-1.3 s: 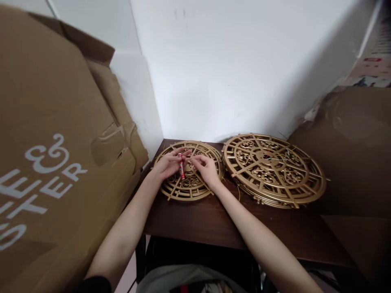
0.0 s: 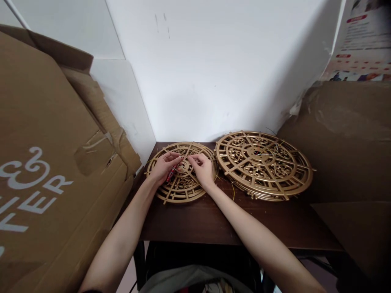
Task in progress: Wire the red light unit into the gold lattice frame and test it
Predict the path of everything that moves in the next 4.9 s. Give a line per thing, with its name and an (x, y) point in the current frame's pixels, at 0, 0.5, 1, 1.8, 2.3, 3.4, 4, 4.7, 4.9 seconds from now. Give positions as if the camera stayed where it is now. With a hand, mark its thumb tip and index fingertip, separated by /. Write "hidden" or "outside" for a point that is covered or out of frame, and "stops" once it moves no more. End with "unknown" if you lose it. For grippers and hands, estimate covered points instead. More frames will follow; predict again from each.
red cylindrical light unit: (170, 174) (170, 174) (171, 174) (171, 177) (171, 173) (172, 168) (172, 166) (169, 167) (168, 174)
left hand: (184, 159)/(180, 157) (186, 162)/(185, 157) (185, 161)/(185, 157) (186, 162)/(186, 157) (181, 158)/(180, 154) (173, 152)/(170, 153) (172, 150)/(169, 151) (174, 149)/(170, 151) (177, 154)/(174, 151)
right hand: (189, 157)/(188, 159) (186, 160)/(184, 160) (187, 160)/(184, 160) (187, 160)/(186, 160) (182, 165)/(181, 165) (174, 179)/(177, 183) (176, 176)/(178, 180) (181, 165)/(182, 167) (182, 162)/(182, 168)

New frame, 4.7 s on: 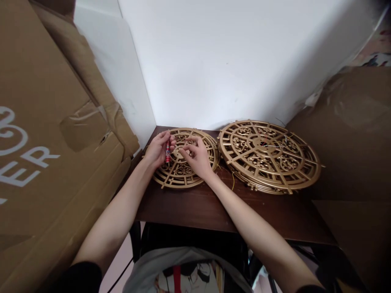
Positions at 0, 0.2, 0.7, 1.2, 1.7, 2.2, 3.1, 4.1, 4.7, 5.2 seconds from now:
red cylindrical light unit: (167, 152) (167, 159) (169, 149) (174, 149) (176, 148) (174, 149) (171, 147) (177, 151) (177, 150) (173, 144)
left hand: (174, 133)/(170, 135) (177, 139)/(173, 135) (179, 151)/(179, 148) (176, 148)/(177, 148) (180, 146)/(183, 142) (179, 144)/(182, 136) (174, 143)/(175, 128) (179, 148)/(183, 133) (178, 150)/(184, 135) (178, 142)/(183, 128)
right hand: (180, 150)/(181, 153) (182, 148)/(181, 154) (190, 142)/(186, 144) (184, 152)/(176, 150) (182, 152)/(179, 146) (183, 145)/(182, 148) (185, 143)/(183, 146) (183, 145)/(182, 151) (182, 146)/(183, 152) (180, 150)/(178, 152)

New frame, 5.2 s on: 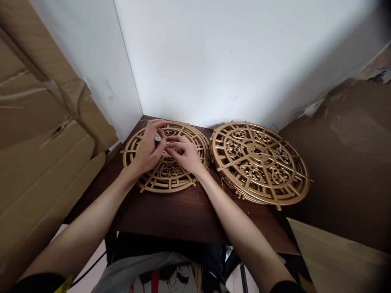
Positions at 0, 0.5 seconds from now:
red cylindrical light unit: (158, 142) (166, 133)
left hand: (165, 140)/(172, 125) (173, 136)/(176, 129)

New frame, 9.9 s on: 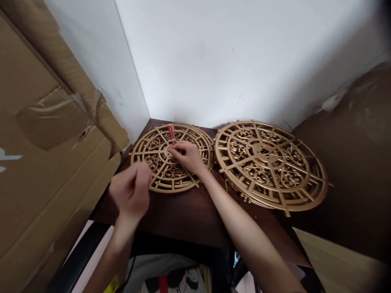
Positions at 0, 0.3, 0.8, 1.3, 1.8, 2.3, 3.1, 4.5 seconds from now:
red cylindrical light unit: (172, 135) (175, 132) (173, 134) (174, 133) (162, 133) (162, 136) (159, 137) (168, 127)

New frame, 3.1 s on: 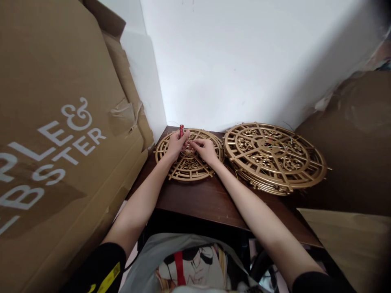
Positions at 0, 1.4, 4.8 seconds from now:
red cylindrical light unit: (181, 133) (185, 128) (199, 154)
round gold lattice frame: (189, 153) (189, 152) (193, 171)
right hand: (190, 142)/(187, 146) (191, 142)/(191, 142) (199, 156)/(197, 155)

